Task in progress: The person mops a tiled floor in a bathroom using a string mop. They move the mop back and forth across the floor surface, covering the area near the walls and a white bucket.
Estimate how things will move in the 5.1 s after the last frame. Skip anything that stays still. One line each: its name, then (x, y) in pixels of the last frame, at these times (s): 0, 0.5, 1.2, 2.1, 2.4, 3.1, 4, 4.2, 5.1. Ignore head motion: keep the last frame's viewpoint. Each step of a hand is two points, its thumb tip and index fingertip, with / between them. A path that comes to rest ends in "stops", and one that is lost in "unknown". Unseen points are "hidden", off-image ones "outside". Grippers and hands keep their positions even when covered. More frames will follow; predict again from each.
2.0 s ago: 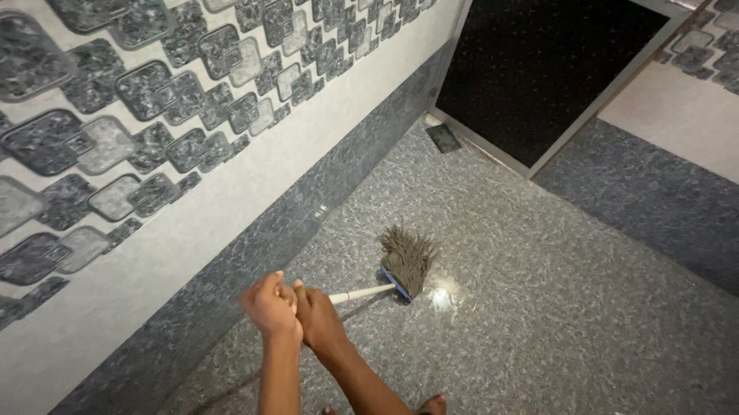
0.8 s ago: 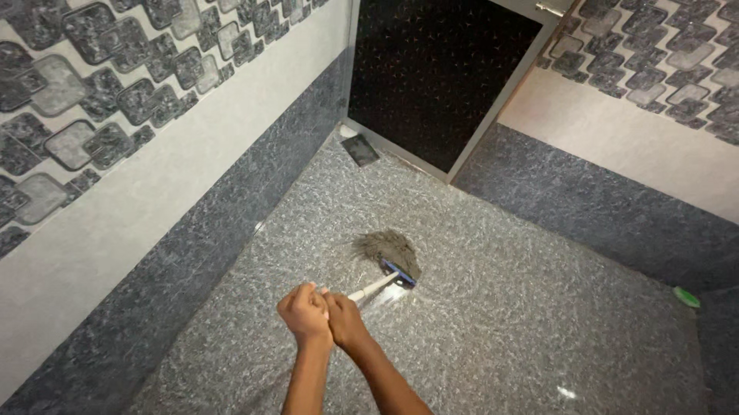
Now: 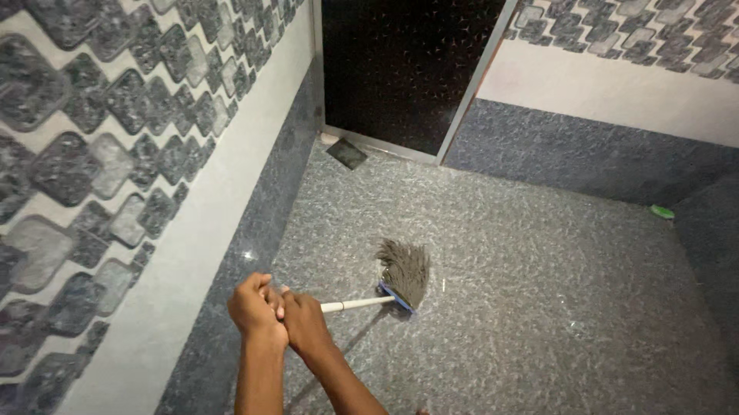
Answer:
string mop with white handle: (394, 297) (377, 296) (415, 286) (491, 262) (450, 257) (414, 247) (545, 268) (565, 275) (496, 227)
left hand: (264, 275)/(258, 293) (264, 277)/(258, 298) (301, 275)/(297, 295) (401, 237)/(399, 252) (363, 202)/(357, 214) (332, 186)/(323, 196) (460, 222)/(455, 231) (486, 233)/(482, 243) (459, 158)/(451, 164)
right hand: (285, 289)/(284, 307) (284, 288)/(274, 315) (315, 292)/(314, 303) (408, 252)/(405, 266) (371, 222)/(362, 238) (339, 208)/(333, 222) (452, 247)/(454, 248) (478, 258)/(477, 259) (456, 180)/(441, 191)

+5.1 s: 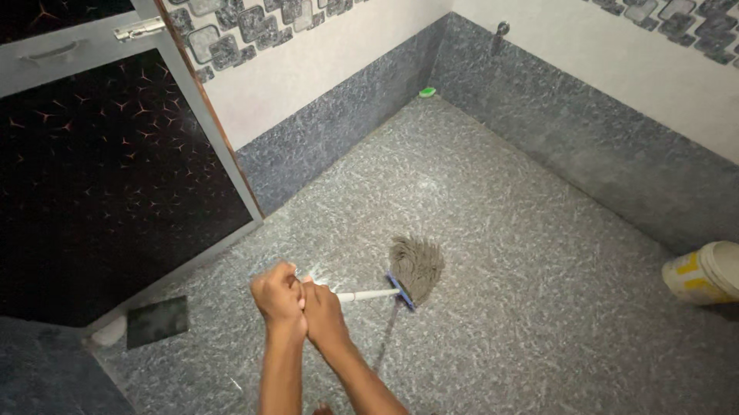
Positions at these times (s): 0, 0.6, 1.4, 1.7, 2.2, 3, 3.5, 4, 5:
string mop with white handle: (398, 292) (460, 261) (530, 230) (496, 217) (468, 212) (533, 235) (572, 230) (535, 211) (577, 227)
left hand: (290, 266)/(291, 287) (350, 241)/(352, 256) (457, 196)/(458, 208) (425, 164)/(420, 175) (399, 152)/(396, 160) (465, 172)/(460, 183) (522, 195)/(520, 207) (474, 147)/(470, 156) (511, 158)/(509, 171)
right hand: (308, 279)/(304, 301) (366, 254)/(361, 271) (457, 216)/(448, 233) (427, 187)/(417, 200) (401, 176)/(393, 190) (452, 205)/(450, 207) (509, 221)/(497, 233) (460, 182)/(462, 182) (510, 180)/(493, 198)

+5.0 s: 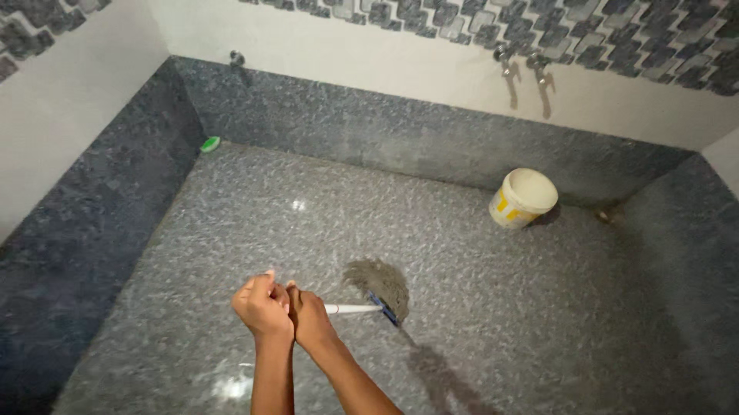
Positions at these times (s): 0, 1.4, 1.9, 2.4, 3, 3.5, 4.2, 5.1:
string mop with white handle: (381, 308) (371, 316) (399, 311) (482, 291) (513, 285) (464, 305) (485, 306) (570, 271)
left hand: (266, 273)/(269, 295) (245, 288)/(238, 305) (268, 298)/(269, 313) (390, 272)/(391, 290) (418, 262)/(422, 274) (347, 262)/(341, 280) (377, 274)/(380, 290) (495, 252)/(502, 265)
right hand: (290, 283)/(287, 306) (267, 320)/(267, 320) (290, 329)/(291, 316) (395, 299)/(393, 300) (425, 279)/(418, 288) (357, 298)/(355, 282) (387, 292)/(383, 305) (488, 274)/(483, 285)

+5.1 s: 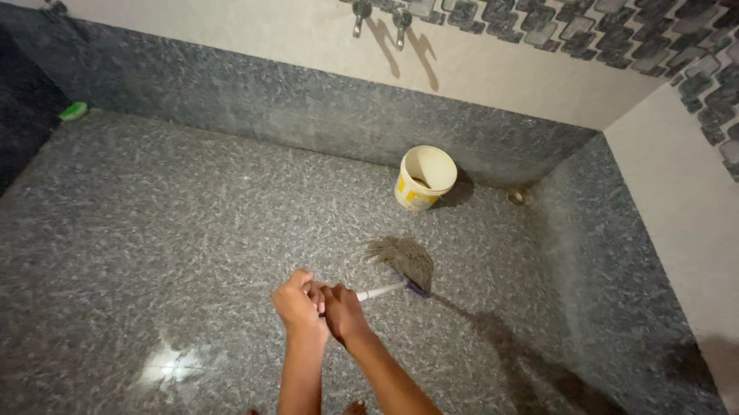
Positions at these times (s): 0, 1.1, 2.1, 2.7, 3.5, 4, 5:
string mop with white handle: (406, 285) (365, 313) (480, 265) (315, 311) outside outside outside
left hand: (306, 272)/(307, 289) (215, 309)/(215, 328) (395, 258)/(400, 274) (148, 392)/outside outside outside outside
right hand: (325, 288)/(325, 298) (245, 336)/(250, 325) (398, 271)/(395, 289) (193, 372)/(208, 396) outside outside outside

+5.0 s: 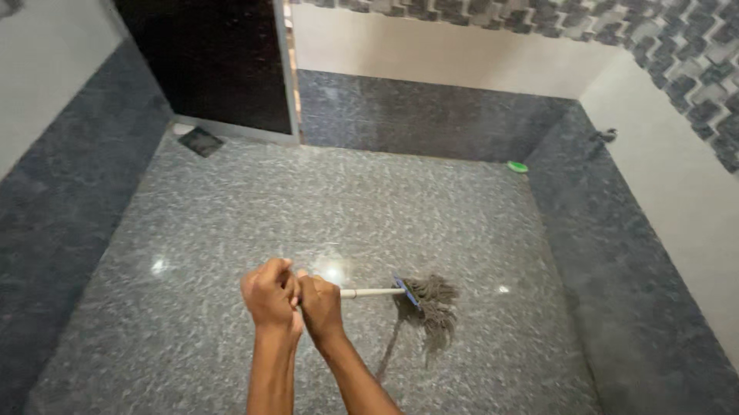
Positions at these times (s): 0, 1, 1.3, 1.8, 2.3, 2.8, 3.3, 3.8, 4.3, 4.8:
string mop with white handle: (405, 292) (282, 297) (328, 267) (403, 228) (410, 220) (304, 238) (277, 256) (316, 235) (378, 192) (392, 186)
left hand: (283, 259)/(280, 284) (114, 329)/(115, 355) (199, 287)/(202, 309) (320, 234)/(324, 251) (330, 210)/(331, 231) (192, 235)/(193, 260) (135, 289)/(138, 309) (188, 259)/(192, 276) (287, 193)/(292, 209) (308, 187)/(312, 199)
right hand: (302, 273)/(295, 296) (162, 358)/(166, 328) (231, 314)/(232, 295) (335, 249)/(334, 263) (338, 226)/(335, 245) (220, 253)/(222, 274) (173, 295)/(185, 313) (222, 285)/(223, 275) (301, 222)/(306, 225) (322, 206)/(322, 222)

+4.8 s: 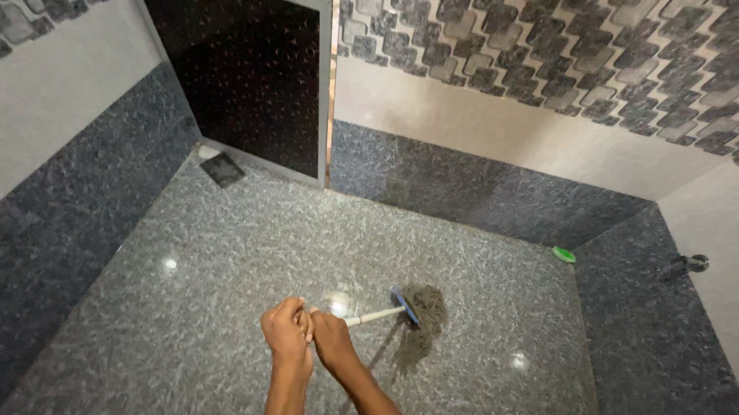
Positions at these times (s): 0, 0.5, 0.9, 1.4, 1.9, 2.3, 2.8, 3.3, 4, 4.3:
string mop with white handle: (404, 308) (325, 329) (316, 334) (380, 328) (493, 334) (520, 344) (389, 267) (316, 270) (359, 257) (398, 252)
left hand: (298, 300)/(298, 321) (175, 279)/(167, 302) (188, 283)/(177, 305) (264, 272)/(257, 293) (401, 289)/(399, 307) (458, 298)/(453, 315) (308, 226)/(302, 243) (225, 215)/(213, 233) (254, 205)/(248, 220) (305, 194)/(301, 208)
right hand: (315, 312)/(311, 328) (210, 297)/(199, 321) (213, 302)/(212, 322) (275, 300)/(280, 304) (396, 320)/(400, 318) (455, 320)/(446, 333) (323, 248)/(313, 264) (238, 249)/(245, 253) (263, 237)/(270, 238) (312, 224)/(314, 230)

